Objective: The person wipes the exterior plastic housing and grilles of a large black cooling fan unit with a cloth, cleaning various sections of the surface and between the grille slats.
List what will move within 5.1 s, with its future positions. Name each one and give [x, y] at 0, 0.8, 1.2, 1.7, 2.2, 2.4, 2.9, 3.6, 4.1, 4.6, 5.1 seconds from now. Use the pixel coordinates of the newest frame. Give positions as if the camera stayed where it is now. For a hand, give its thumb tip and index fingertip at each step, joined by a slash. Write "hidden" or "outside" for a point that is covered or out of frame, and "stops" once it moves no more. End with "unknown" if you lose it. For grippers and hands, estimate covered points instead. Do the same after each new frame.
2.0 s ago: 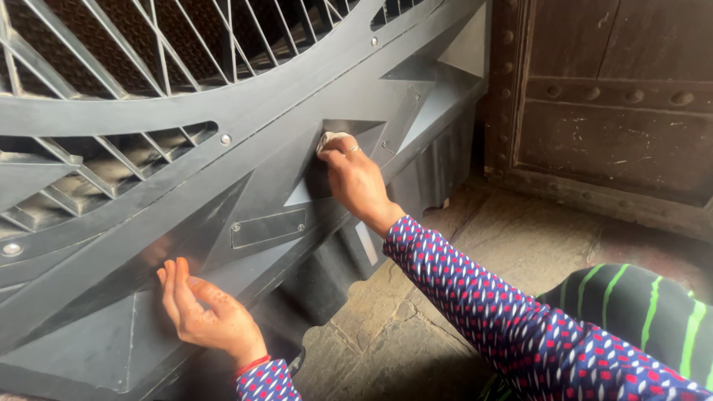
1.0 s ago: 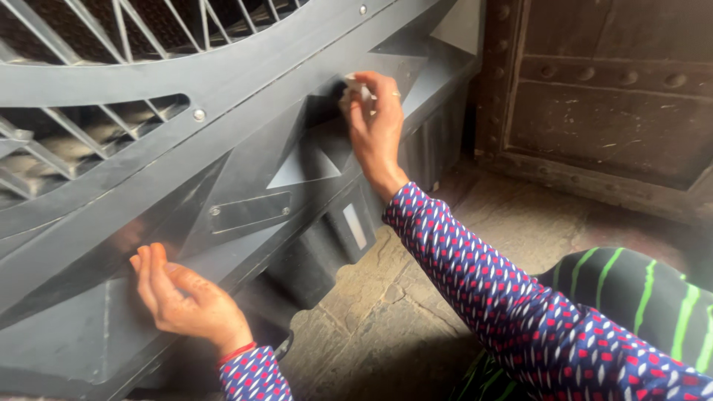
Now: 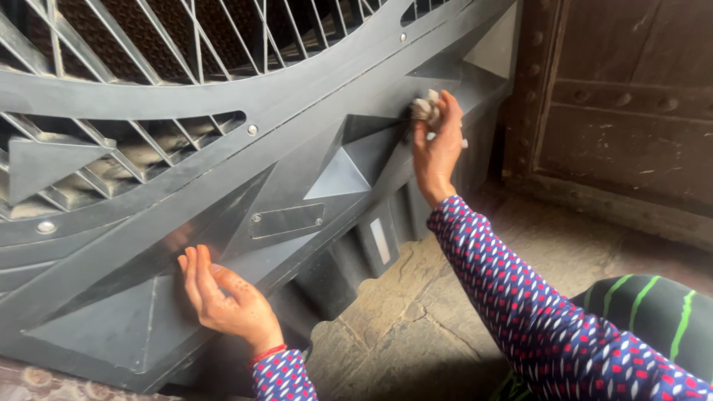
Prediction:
small off-white cloth: [427, 109] [389, 127] [380, 109] [358, 136] [343, 160] [337, 177] [350, 128] [352, 142] [358, 152] [369, 131] [424, 94]
right hand: [422, 121]/[444, 94] [392, 136]/[397, 118] [381, 130]/[388, 111] [359, 158]/[353, 136] [348, 185]/[345, 182] [346, 177]/[338, 176] [353, 142]/[350, 123] [352, 164]/[340, 157] [358, 174]/[346, 165] [367, 170]/[350, 143] [426, 103]/[430, 79]

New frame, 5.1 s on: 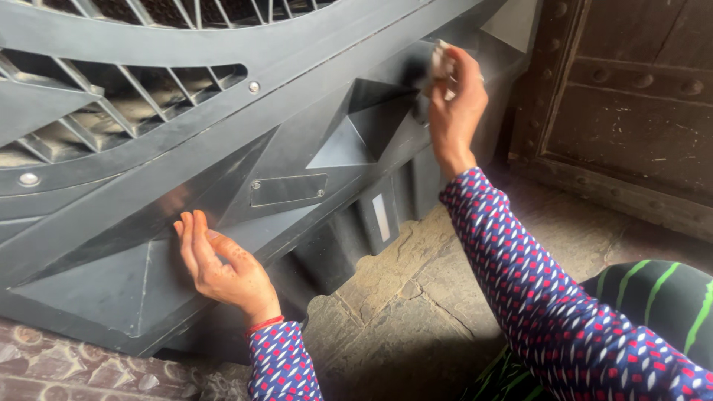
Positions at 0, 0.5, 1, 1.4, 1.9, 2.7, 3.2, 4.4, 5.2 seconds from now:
small off-white cloth: [440, 69] [385, 63] [447, 88] [453, 43] [435, 46] [502, 21] [456, 31] [482, 21] [451, 5]
left hand: [206, 233]/[198, 213] [209, 233]/[200, 215] [206, 235]/[197, 217] [209, 232]/[201, 215] [208, 235]/[199, 215] [205, 243]/[194, 223] [201, 239]/[192, 222] stops
right hand: [441, 79]/[448, 52] [377, 112]/[368, 65] [439, 94]/[448, 87] [452, 62]/[467, 39] [425, 78]/[432, 43] [510, 18]/[503, 17] [438, 29]/[442, 36] [494, 3]/[503, 13] [449, 5]/[459, 1]

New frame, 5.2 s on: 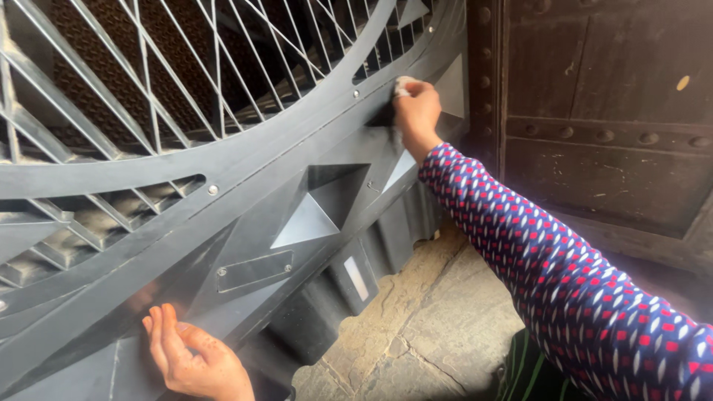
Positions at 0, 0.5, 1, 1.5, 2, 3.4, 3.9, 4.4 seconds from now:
small off-white cloth: [403, 88] [429, 82] [409, 114] [393, 122] [289, 195] [349, 230] [304, 188] [325, 174]
right hand: [402, 89]/[410, 84] [429, 85]/[434, 80] [388, 119]/[402, 113] [364, 140]/[381, 114] [298, 245]/[286, 205] [349, 232]/[349, 225] [309, 190]/[316, 183] [337, 193]/[315, 180]

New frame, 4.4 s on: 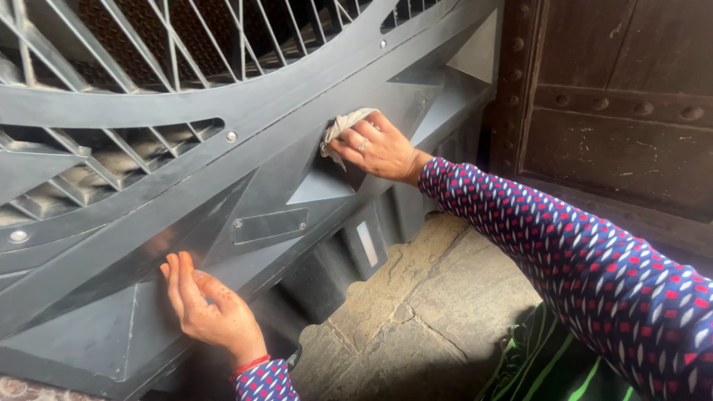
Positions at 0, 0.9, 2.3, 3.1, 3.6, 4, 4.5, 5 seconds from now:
small off-white cloth: [341, 130] [339, 164] [328, 158] [322, 158] [290, 207] [293, 148] [328, 127] [321, 206]
left hand: [193, 272]/[184, 255] [192, 268]/[187, 251] [304, 248]/[289, 215] [308, 250]/[292, 216] [304, 249]/[288, 221] [290, 246]/[282, 226] [297, 247]/[292, 229] [297, 246]/[293, 229]
right hand: [352, 151]/[331, 136] [357, 168]/[360, 168] [342, 167]/[321, 154] [339, 160]/[332, 145] [306, 223]/[293, 210] [308, 129]/[309, 114] [342, 122]/[341, 100] [321, 188]/[318, 175]

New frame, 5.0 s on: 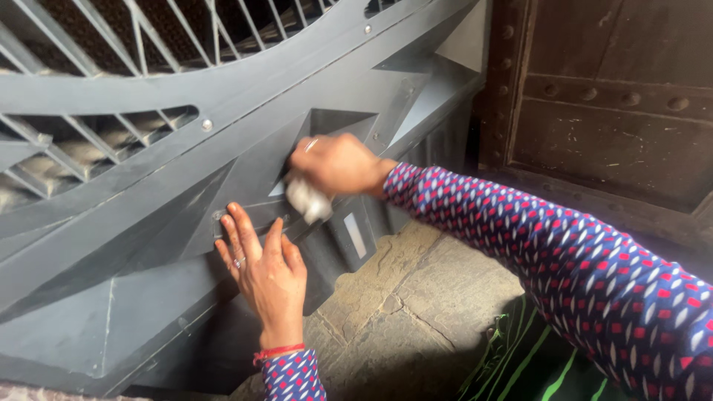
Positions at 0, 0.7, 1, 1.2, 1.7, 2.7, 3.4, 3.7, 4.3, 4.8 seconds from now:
small off-white cloth: [308, 197] [330, 199] [315, 141] [312, 163] [334, 176] [339, 175] [316, 96] [338, 93] [405, 56] [411, 60]
left hand: [284, 240]/[279, 222] [282, 234]/[270, 212] [300, 222]/[280, 190] [319, 234]/[300, 197] [304, 240]/[273, 207] [306, 245]/[277, 212] [304, 244]/[276, 213] [304, 244]/[277, 214] [303, 244]/[279, 214] [293, 242]/[280, 215]
right hand: [307, 179]/[304, 166] [330, 190]/[325, 180] [322, 136]/[316, 122] [313, 157]/[299, 144] [329, 174]/[329, 163] [344, 165]/[322, 149] [334, 113]/[322, 94] [346, 109]/[341, 104] [414, 71]/[409, 60] [424, 75]/[411, 57]

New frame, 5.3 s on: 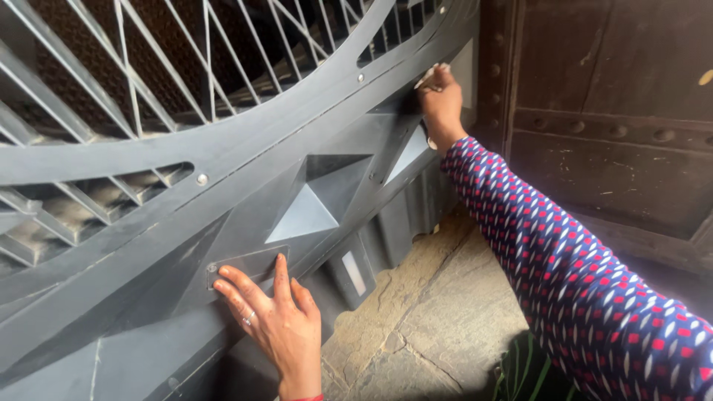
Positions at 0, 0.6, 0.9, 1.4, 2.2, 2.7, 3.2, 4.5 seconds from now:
small off-white cloth: [431, 80] [389, 100] [371, 99] [288, 153] [359, 97] [365, 127] [407, 101] [334, 131]
right hand: [426, 88]/[432, 65] [384, 107]/[388, 97] [360, 110]/[364, 103] [305, 188]/[278, 174] [375, 107]/[372, 86] [380, 141]/[371, 122] [414, 110]/[413, 97] [339, 137]/[347, 122]

